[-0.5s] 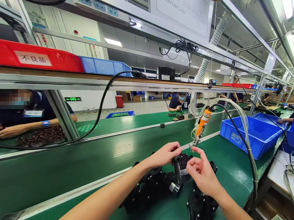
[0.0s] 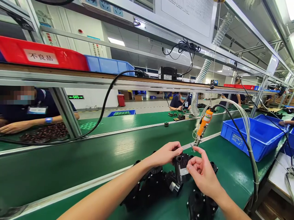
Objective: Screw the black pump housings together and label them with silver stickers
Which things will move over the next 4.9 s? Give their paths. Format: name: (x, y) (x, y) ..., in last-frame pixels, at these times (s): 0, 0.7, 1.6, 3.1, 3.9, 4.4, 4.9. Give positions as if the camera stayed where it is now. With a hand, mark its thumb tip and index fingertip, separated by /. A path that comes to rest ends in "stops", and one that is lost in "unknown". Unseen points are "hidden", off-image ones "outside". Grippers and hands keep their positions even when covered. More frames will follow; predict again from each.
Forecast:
black pump housing: (182, 167) (179, 156) (182, 163) stops
black pump housing: (154, 157) (154, 157) (157, 152) (184, 170) (173, 151) (171, 160) (171, 159)
left hand: (187, 150)/(179, 154) (182, 149)/(181, 151) (162, 143)/(158, 144) (186, 148)/(183, 156) (177, 143)/(175, 144) (175, 154)/(173, 153) outside
right hand: (187, 165)/(192, 149) (187, 173)/(200, 147) (199, 166)/(198, 173) (188, 170)/(193, 162) (200, 190)/(202, 179) outside outside

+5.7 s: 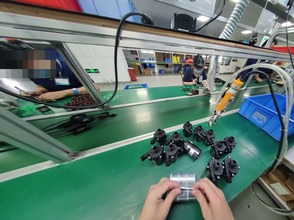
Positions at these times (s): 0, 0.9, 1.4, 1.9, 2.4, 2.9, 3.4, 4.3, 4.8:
black pump housing: (192, 150) (192, 150) (192, 150) (192, 150) (192, 150) (192, 150) (192, 150) (192, 150) (202, 147)
left hand: (180, 187)/(182, 192) (180, 191)/(185, 189) (178, 185)/(178, 193) (178, 183)/(177, 194) (178, 184)/(175, 196) (180, 189)/(181, 178) (177, 182)/(179, 186) (182, 143)/(192, 131) (198, 143)/(208, 133)
right hand: (196, 191)/(194, 193) (194, 197)/(190, 185) (197, 189)/(197, 175) (196, 193)/(202, 171) (194, 197)/(200, 184) (193, 191)/(204, 173) (192, 189)/(193, 168) unknown

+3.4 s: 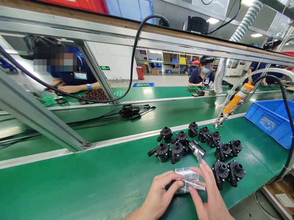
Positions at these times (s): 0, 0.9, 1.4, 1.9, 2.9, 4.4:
black pump housing: (197, 150) (197, 150) (208, 148) (209, 153) stops
black pump housing: (182, 139) hidden hidden (181, 138) (190, 151) (191, 142)
silver sticker: hidden hidden hidden (226, 167) (194, 156) hidden
left hand: (182, 180)/(184, 184) (187, 143)/(197, 131) (204, 144)/(214, 135) (179, 135)/(183, 122) (195, 132)/(188, 122) (192, 135)/(195, 130)

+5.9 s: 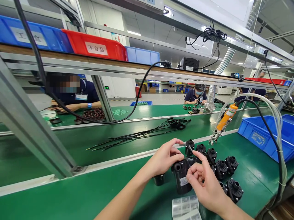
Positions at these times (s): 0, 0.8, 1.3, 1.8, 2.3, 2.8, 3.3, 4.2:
black pump housing: hidden hidden hidden (171, 144) (180, 161) (180, 162) stops
right hand: (188, 174)/(192, 154) (178, 185)/(190, 149) unknown

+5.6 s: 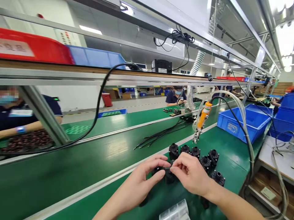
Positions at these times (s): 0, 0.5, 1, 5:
right hand: (172, 168)/(173, 172) (165, 184)/(170, 175) (176, 170)/(177, 175) (198, 185)/(197, 176)

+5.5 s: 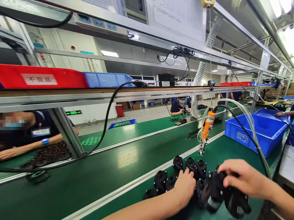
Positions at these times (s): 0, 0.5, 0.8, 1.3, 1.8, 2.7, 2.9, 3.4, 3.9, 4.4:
black pump housing: (191, 166) (191, 166) (191, 166) (191, 166) (191, 166) (156, 159) (148, 159) (152, 154) hidden hidden
black pump housing: (178, 164) (178, 164) (178, 164) (176, 167) (181, 145) hidden hidden hidden hidden hidden
black pump housing: (213, 191) (168, 145) (155, 153) (159, 150) (159, 150) hidden hidden hidden hidden hidden
black pump housing: (236, 199) (181, 146) (165, 152) (169, 148) (169, 148) hidden hidden hidden hidden hidden
black pump housing: hidden (148, 152) (147, 157) (151, 152) (155, 150) hidden hidden hidden hidden hidden
left hand: (191, 188)/(194, 188) (150, 149)/(151, 146) (147, 152)/(149, 150) (154, 156)/(154, 154) (158, 182)/(162, 175) (149, 151)/(149, 151) (140, 174)/(140, 171) (138, 192)/(148, 188) (140, 154)/(140, 153) (170, 153)/(171, 153)
right hand: (220, 182)/(218, 177) (170, 142)/(171, 139) (157, 150)/(157, 147) (171, 162)/(174, 156) (178, 146)/(180, 142) (157, 157)/(161, 153) (146, 157)/(150, 153) (172, 195)/(174, 187) (147, 157)/(151, 153) (210, 173)/(211, 162)

